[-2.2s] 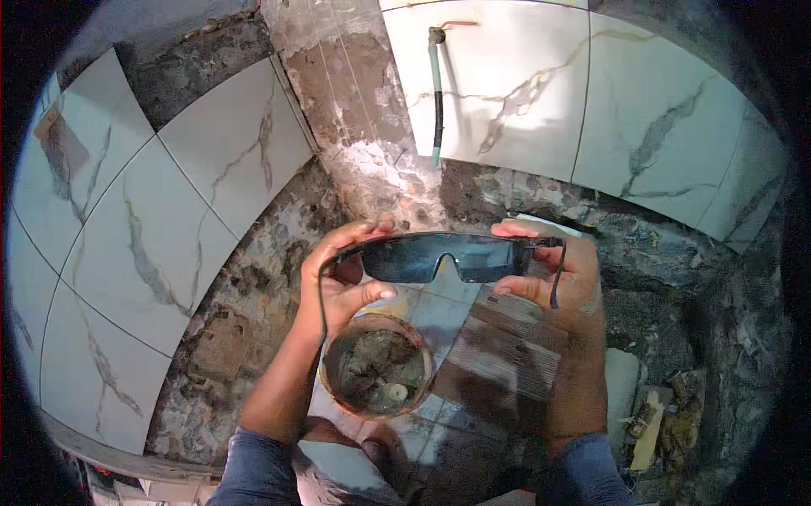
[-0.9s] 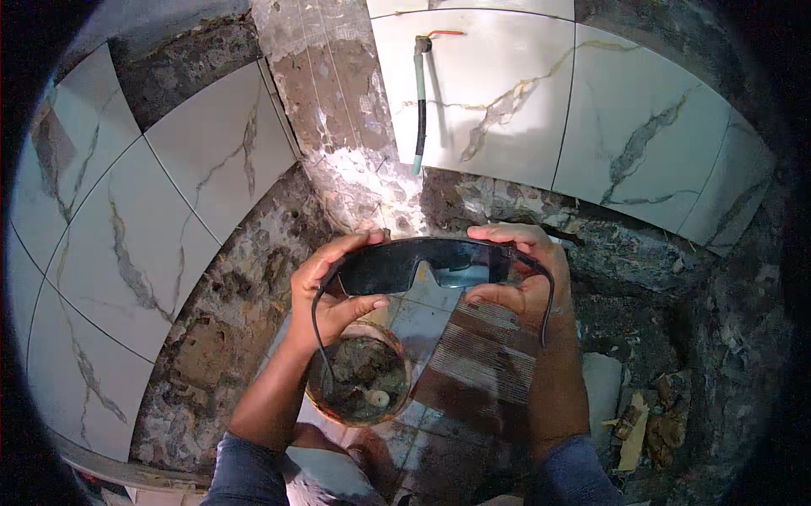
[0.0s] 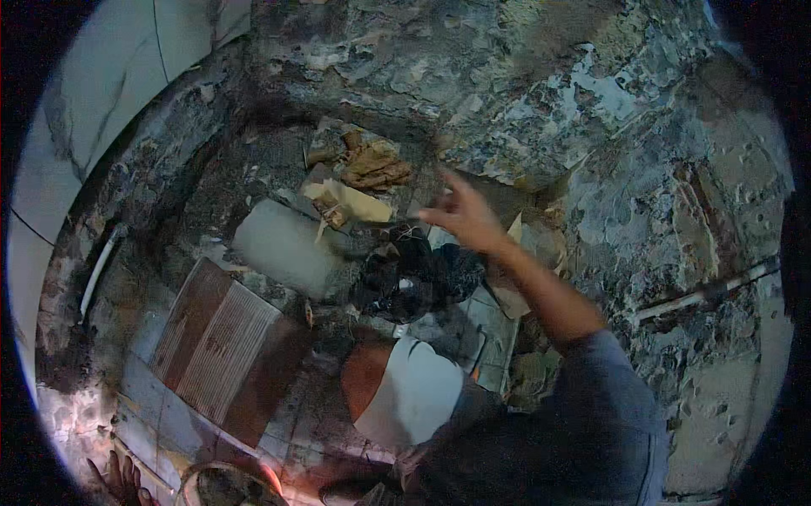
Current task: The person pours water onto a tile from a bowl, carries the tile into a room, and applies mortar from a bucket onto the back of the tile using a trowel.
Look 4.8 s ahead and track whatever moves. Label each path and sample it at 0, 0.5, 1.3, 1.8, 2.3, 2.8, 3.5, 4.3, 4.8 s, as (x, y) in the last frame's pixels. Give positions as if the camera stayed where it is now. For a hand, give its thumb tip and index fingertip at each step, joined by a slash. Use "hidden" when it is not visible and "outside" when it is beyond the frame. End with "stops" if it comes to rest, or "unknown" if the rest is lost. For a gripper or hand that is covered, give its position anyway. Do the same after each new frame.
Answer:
orange mortar bucket: (228, 490) (228, 490) (228, 490) (228, 490) (239, 498) outside (239, 503) outside outside
left hand: (138, 490)/(87, 463) (146, 480)/(112, 451) outside/(140, 491) outside outside outside outside outside outside
right hand: (421, 218)/(437, 173) (504, 321)/(509, 309) (412, 302)/(410, 297) (265, 390)/(265, 368) outside/(254, 494) outside/(275, 502) outside outside (273, 496)/(252, 486)

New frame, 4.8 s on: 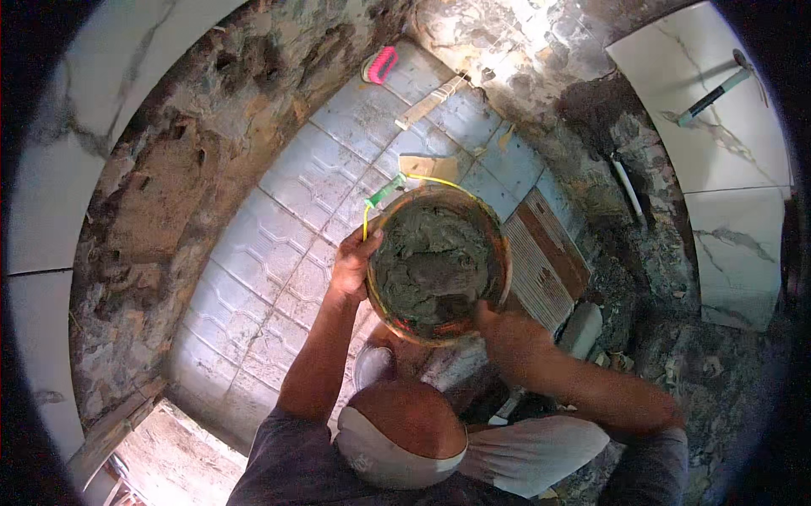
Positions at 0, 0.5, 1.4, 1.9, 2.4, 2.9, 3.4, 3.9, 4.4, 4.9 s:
orange mortar bucket: (437, 264) (442, 264) (449, 263) (416, 265) (452, 280) stops
wooden-handled trowel: (454, 291) (448, 282) (517, 325) (517, 325) (517, 325) (517, 325) (517, 325) (517, 325) (517, 325) hidden
brown ribbed-back tile: (542, 263) (542, 263) (542, 263) (542, 263) (542, 263) (534, 277) (506, 251) (493, 249) stops
right hand: (498, 343)/(494, 310) (468, 315)/(474, 274) (536, 263)/(537, 271) (462, 276)/(455, 274) (552, 291)/(553, 298) (555, 324)/(551, 330) (535, 292)/(536, 294) (539, 285)/(530, 289) (527, 289)/(530, 295) (528, 291)/(525, 298)

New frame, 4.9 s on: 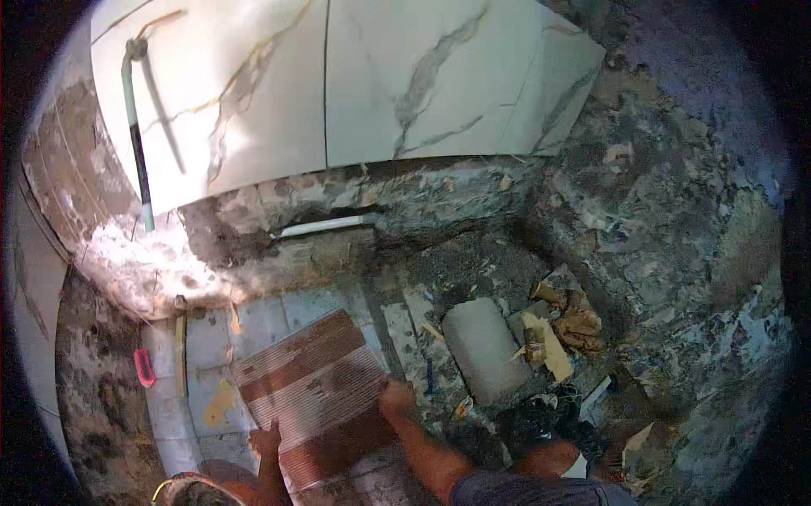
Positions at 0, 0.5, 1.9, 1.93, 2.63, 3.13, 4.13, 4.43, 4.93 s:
orange mortar bucket: (209, 492) (209, 492) outside outside outside outside outside outside outside
wooden-handled trowel: hidden hidden outside outside outside outside (225, 486) outside outside
left hand: (276, 420)/(256, 436) (223, 412)/(214, 408) outside outside outside outside outside outside outside
right hand: (380, 384)/(390, 387) (275, 394)/(285, 374) outside outside outside outside outside outside outside

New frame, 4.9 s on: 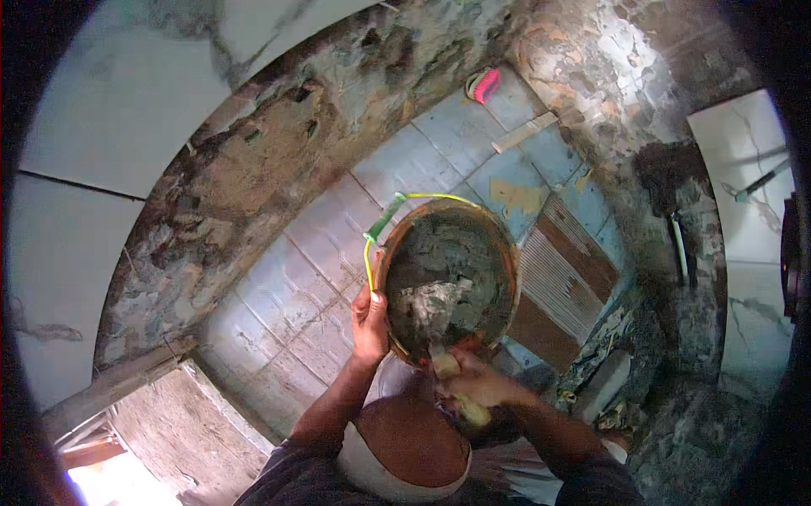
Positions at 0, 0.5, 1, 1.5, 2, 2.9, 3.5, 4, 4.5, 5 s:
orange mortar bucket: (447, 282) (418, 278) (405, 278) (408, 277) (422, 276) (404, 280) (426, 282) (445, 282) (463, 282) (471, 288)
wooden-handled trowel: (433, 323) (442, 313) (584, 306) (585, 283) (543, 314) (552, 307) (560, 296) (473, 298) (466, 297) (455, 333)
left hand: (373, 291)/(382, 273) (324, 272)/(350, 255) (320, 271)/(344, 252) (317, 272)/(339, 252) (314, 269)/(338, 253) (319, 270)/(346, 253) (342, 276)/(355, 262) (377, 269)/(386, 257) (410, 271)/(408, 249) (431, 289)/(428, 259)
right hand: (442, 386)/(429, 365) (455, 387)/(445, 371) (545, 357)/(557, 345) (549, 316)/(559, 315) (529, 337)/(523, 347) (566, 346)/(561, 332) (597, 346)/(596, 317) (509, 334)/(509, 312) (475, 328)/(479, 305) (455, 364)/(452, 356)

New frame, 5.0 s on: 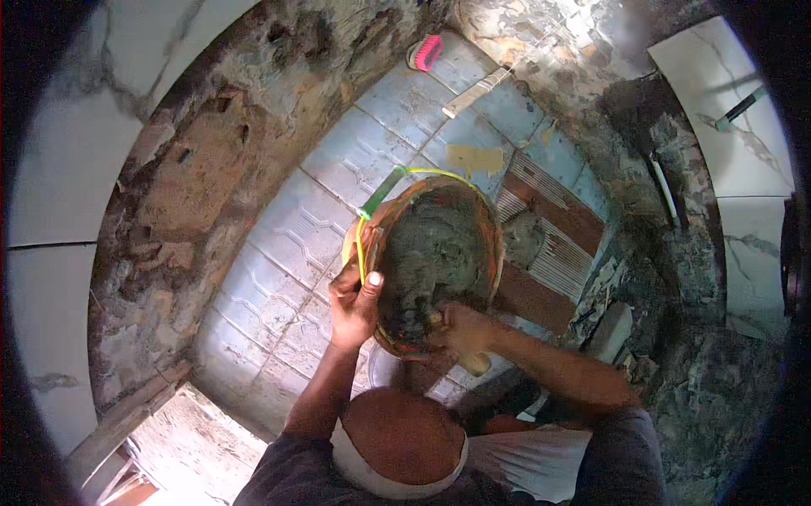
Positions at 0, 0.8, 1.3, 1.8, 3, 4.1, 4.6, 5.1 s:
orange mortar bucket: (428, 266) (401, 260) (396, 261) (401, 262) (427, 263) (401, 259) (400, 260) (423, 261)
wooden-handled trowel: (428, 314) (439, 307) (569, 270) (577, 276) (403, 311) (571, 276) (566, 279) (556, 279)
left hand: (382, 273)/(379, 242) (301, 260)/(318, 244) (299, 262)/(319, 241) (315, 273)/(315, 268) (350, 271)/(355, 259) (307, 257)/(323, 240) (307, 258)/(325, 245) (342, 264)/(342, 251)
right hand: (432, 346)/(431, 338) (462, 389)/(455, 375) (549, 303)/(558, 306) (562, 316)/(570, 315) (404, 358)/(403, 346) (555, 309)/(565, 310) (549, 318)/(561, 318) (568, 328)/(572, 319)

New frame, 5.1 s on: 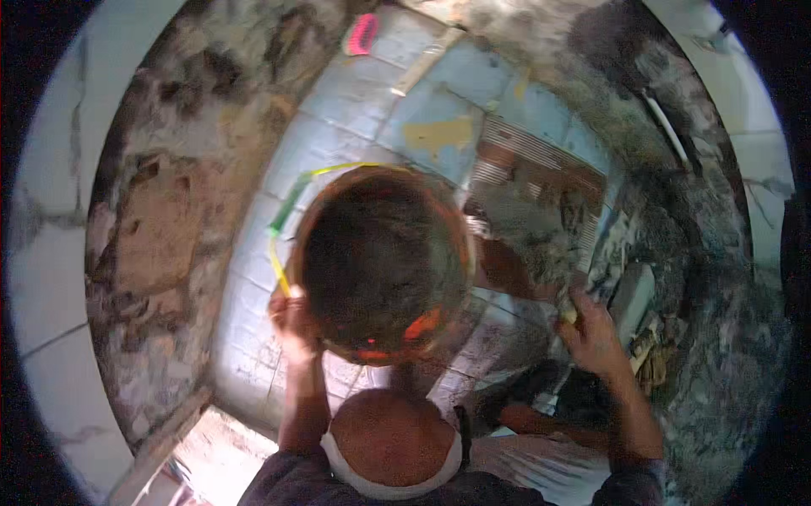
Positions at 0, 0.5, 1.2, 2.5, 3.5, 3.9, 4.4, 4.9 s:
orange mortar bucket: (381, 266) (382, 278) (371, 272) (341, 273) stops
wooden-handled trowel: (539, 259) (450, 303) (371, 324) (567, 181) (545, 162) (532, 189) (525, 230) (529, 250)
left hand: (295, 287)/(297, 272) (321, 284)/(315, 252) (292, 295)/(296, 276) (249, 294)/(263, 269) (248, 297)/(260, 274) (251, 290)/(263, 268) stops
right hand: (559, 316)/(565, 304) (462, 326)/(469, 311) (400, 378)/(402, 369) (567, 235)/(581, 229) (578, 195)/(576, 195) (561, 236)/(547, 222) (556, 254)/(557, 254) (554, 277)/(557, 294)

